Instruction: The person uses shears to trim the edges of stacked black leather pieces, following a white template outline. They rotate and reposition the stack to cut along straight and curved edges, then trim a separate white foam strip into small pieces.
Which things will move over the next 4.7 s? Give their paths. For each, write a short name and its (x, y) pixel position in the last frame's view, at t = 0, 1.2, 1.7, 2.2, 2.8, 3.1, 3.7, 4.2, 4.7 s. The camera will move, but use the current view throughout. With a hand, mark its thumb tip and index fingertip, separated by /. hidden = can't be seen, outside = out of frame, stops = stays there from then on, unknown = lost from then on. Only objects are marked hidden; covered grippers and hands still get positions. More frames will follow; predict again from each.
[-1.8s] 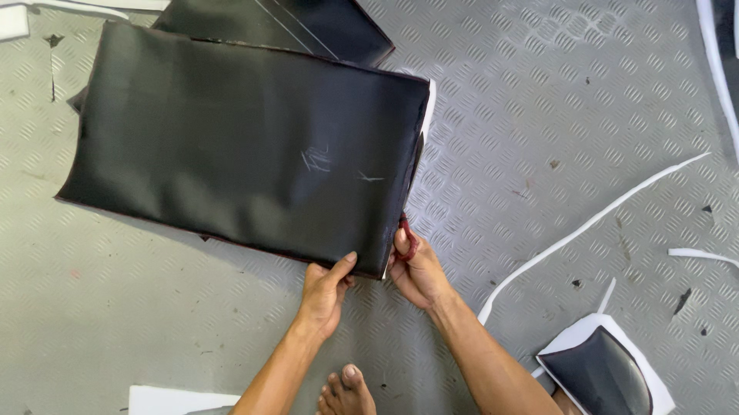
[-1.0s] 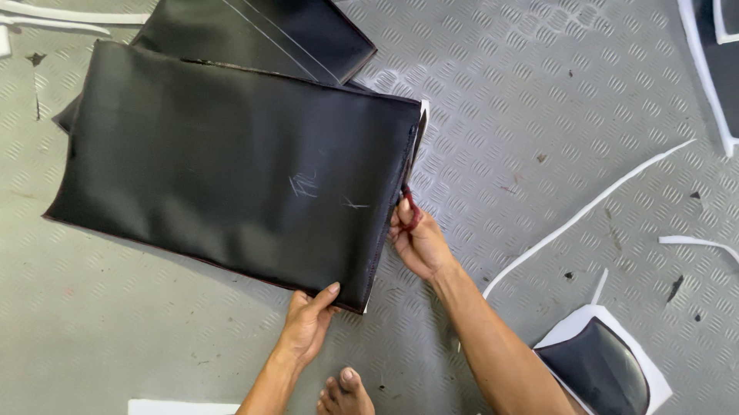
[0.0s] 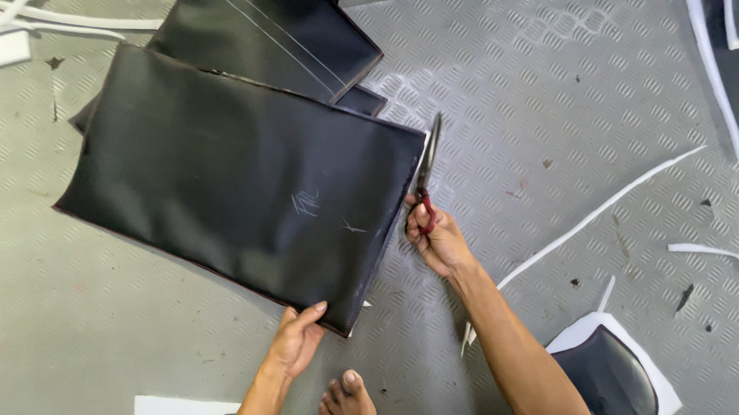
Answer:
red-handled shears: (425, 182) (564, 196) (352, 298) (579, 322) (567, 322) (546, 153) (525, 14) (386, 206) (391, 187)
large rectangular black leather panel: (242, 187) (187, 57) stops
small curved black leather piece with foam backing: (610, 371) (610, 371) (610, 371) (587, 351) (600, 366) (496, 231) (340, 120) (102, 34) (120, 47)
long thin white foam strip: (587, 220) (565, 240) (369, 305) (150, 350) stops
short white foam strip: (468, 338) (359, 322) (319, 339) (256, 367) (256, 367) hidden hidden hidden hidden
left hand: (317, 303)/(324, 290) (321, 326)/(334, 309) (327, 345)/(328, 315) (194, 305)/(177, 283) (333, 168)/(328, 150) (393, 155)/(403, 151) (377, 150)/(360, 111) (267, 75)/(244, 37) (298, 82)/(284, 51)
right hand: (420, 205)/(407, 201) (550, 231)/(570, 209) (365, 319)/(353, 278) (599, 329)/(582, 296) (574, 338)/(580, 313) (528, 205)/(548, 182) (466, 69)/(477, 53) (395, 272)/(367, 214) (411, 256)/(365, 201)

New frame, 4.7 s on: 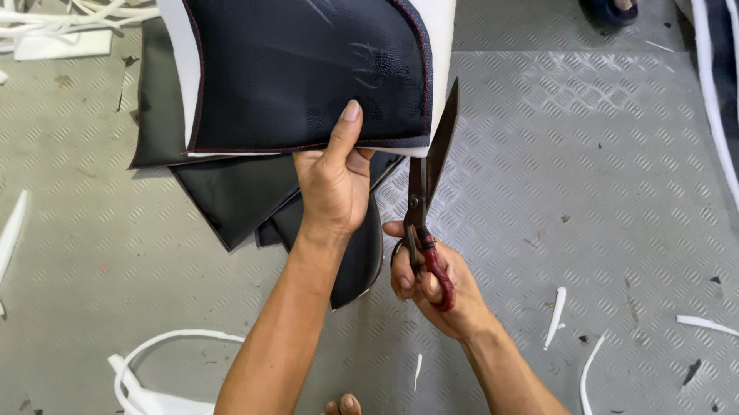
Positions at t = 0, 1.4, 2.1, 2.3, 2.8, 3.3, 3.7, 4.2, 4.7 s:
red-handled shears: (418, 217) (422, 212) (425, 216) (428, 216) (427, 229) (431, 219) (431, 227) (429, 227) (438, 217)
small curved black leather piece with foam backing: (309, 67) (345, 90) (337, 92) (340, 104) (345, 106) (347, 122) (346, 136) (344, 147) (371, 185)
left hand: (353, 110)/(346, 82) (352, 148)/(351, 104) (349, 135)/(341, 79) (351, 142)/(347, 89) (352, 149)/(350, 95) (347, 160)/(350, 100) (344, 172)/(349, 107) (343, 185)/(347, 113) (346, 216)/(363, 147)
right hand: (431, 283)/(389, 227) (436, 280)/(396, 236) (448, 288)/(399, 243) (451, 287)/(401, 244) (452, 295)/(403, 256) (453, 289)/(409, 246) (459, 296)/(407, 251) (455, 297)/(405, 251) (463, 289)/(413, 241)

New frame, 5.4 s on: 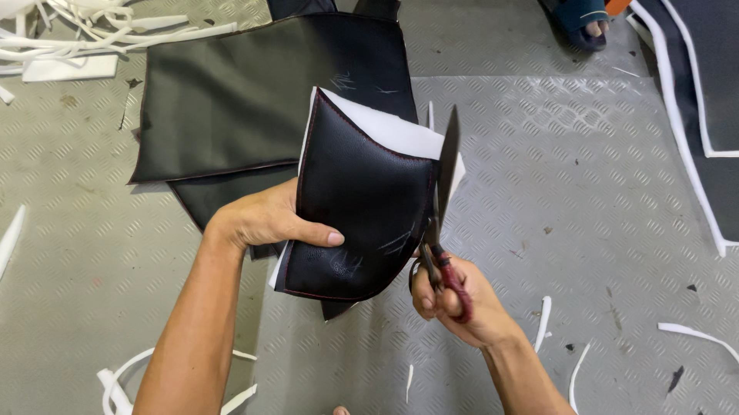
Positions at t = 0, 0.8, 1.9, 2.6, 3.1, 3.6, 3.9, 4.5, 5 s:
red-handled shears: (433, 231) (492, 159) (409, 245) (408, 242) (422, 236) (438, 225) (445, 217) (432, 241) (436, 274)
small curved black leather piece with foam backing: (358, 207) (343, 227) (283, 114) (291, 122) (338, 146) (354, 175) (356, 190) (283, 137) (293, 129)
left hand: (335, 244)/(359, 185) (231, 176)/(328, 165) (328, 170)/(318, 137) (341, 181)/(334, 151) (332, 203)/(324, 162) (358, 227)/(350, 201) (359, 239)/(360, 217) (261, 184)/(253, 119) (252, 142)/(264, 62)
right hand: (455, 300)/(409, 255) (442, 209)/(451, 178) (462, 323)/(381, 256) (433, 325)/(382, 258) (441, 306)/(390, 245) (445, 298)/(412, 280) (438, 273)/(418, 271) (453, 309)/(408, 250) (490, 346)/(414, 289)

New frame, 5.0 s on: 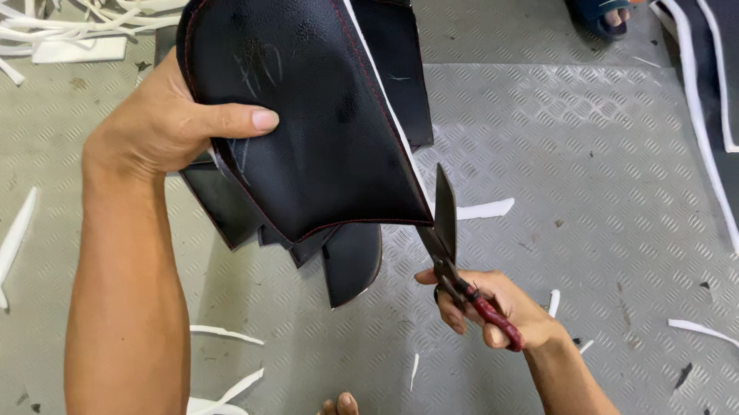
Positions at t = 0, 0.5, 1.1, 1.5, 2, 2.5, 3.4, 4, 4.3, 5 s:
red-handled shears: (446, 265) (449, 269) (448, 263) (447, 274) (448, 275) (452, 269) (449, 252) (441, 218) (440, 198) (549, 215)
small curved black leather piece with foam backing: (306, 115) (312, 117) (315, 115) (319, 117) (349, 144) (369, 170) (377, 226) (330, 288) (342, 257) (419, 232)
left hand: (264, 127)/(277, 45) (272, 129)/(285, 42) (277, 131)/(288, 47) (282, 129)/(291, 35) (313, 158)/(328, 73) (334, 180)/(358, 120) (353, 227)/(380, 182) (327, 289)/(326, 265) (341, 226)/(339, 219) (374, 246)/(376, 221)
right hand: (500, 338)/(423, 279) (506, 336)/(424, 281) (493, 333)/(422, 276) (477, 341)/(426, 289) (486, 341)/(420, 287) (487, 337)/(420, 295) (480, 325)/(447, 311) (423, 277)/(414, 222) (403, 250)/(421, 209) (480, 271)/(488, 213)

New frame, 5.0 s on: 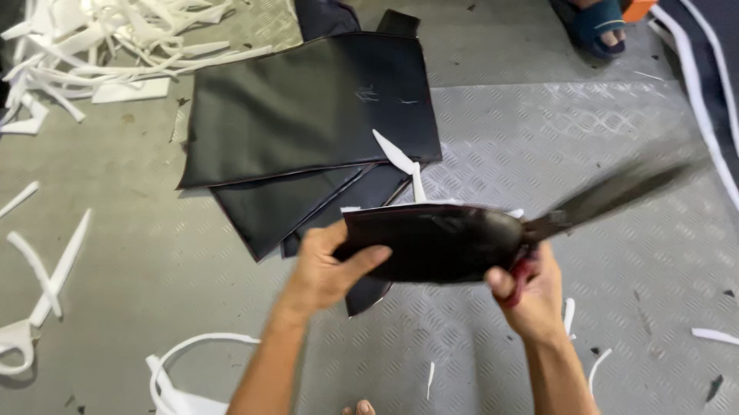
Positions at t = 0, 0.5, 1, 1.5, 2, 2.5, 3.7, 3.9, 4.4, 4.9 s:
red-handled shears: (554, 221) (483, 301) (478, 301) (479, 229) (439, 246) (532, 318) (630, 149) (655, 152) (668, 174) (537, 122)
small curved black leather piece with foam backing: (430, 242) (373, 281) (375, 281) (301, 118) (303, 149) stops
pointed white foam offcut: (393, 152) (393, 152) (393, 152) (393, 152) (393, 152) (410, 154) hidden hidden hidden hidden
thin white foam sliver: hidden (434, 219) (434, 219) (434, 219) (434, 219) (546, 290) (564, 345) stops
left hand: (387, 254)/(388, 231) (332, 274)/(336, 251) (342, 271)/(361, 244) (261, 148)/(266, 118) (327, 179)/(312, 171) (422, 197)/(417, 147) (453, 164)/(452, 146) (501, 101)/(486, 83) (443, 149)/(429, 133) (492, 107)/(471, 122)
right hand: (489, 277)/(496, 223) (535, 382)/(479, 318) (509, 373)/(468, 313) (465, 281)/(455, 248) (436, 273)/(423, 264) (522, 294)/(511, 299) (610, 182)/(625, 181) (605, 166)/(615, 181) (621, 194)/(638, 207) (507, 152)/(520, 144)

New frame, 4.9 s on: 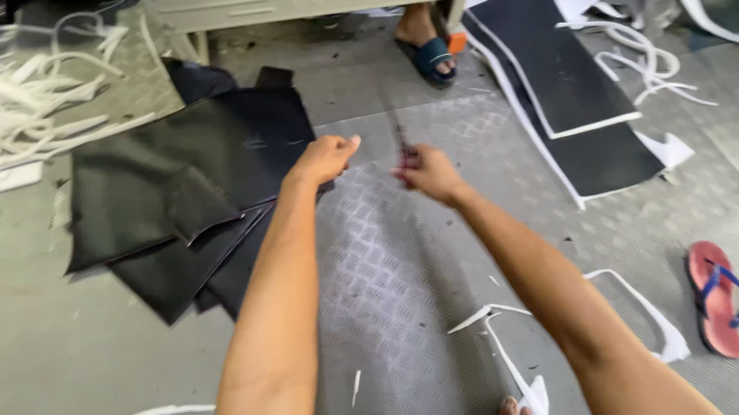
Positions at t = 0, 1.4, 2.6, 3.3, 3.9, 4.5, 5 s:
red-handled shears: (402, 141) (377, 169) (401, 109) (447, 230) (557, 288) (505, 90) (484, 67)
wide angled white foam offcut: (353, 239) (353, 239) hidden hidden (594, 334) (460, 128) (412, 81)
curved white foam strip with flared end: (641, 300) (641, 300) (641, 300) (641, 300) (641, 300) (458, 102) (450, 81)
left hand: (364, 135)/(355, 149) (357, 164)/(342, 160) (421, 143)/(413, 127) (330, 181)/(320, 161) (328, 189)/(317, 171) (437, 125)/(433, 114) (425, 23)/(422, 30)
right hand: (386, 169)/(396, 160) (376, 194)/(379, 183) (395, 158)/(391, 139) (444, 259)/(456, 244) (547, 316)/(579, 305) (482, 134)/(493, 109) (455, 123)/(467, 70)

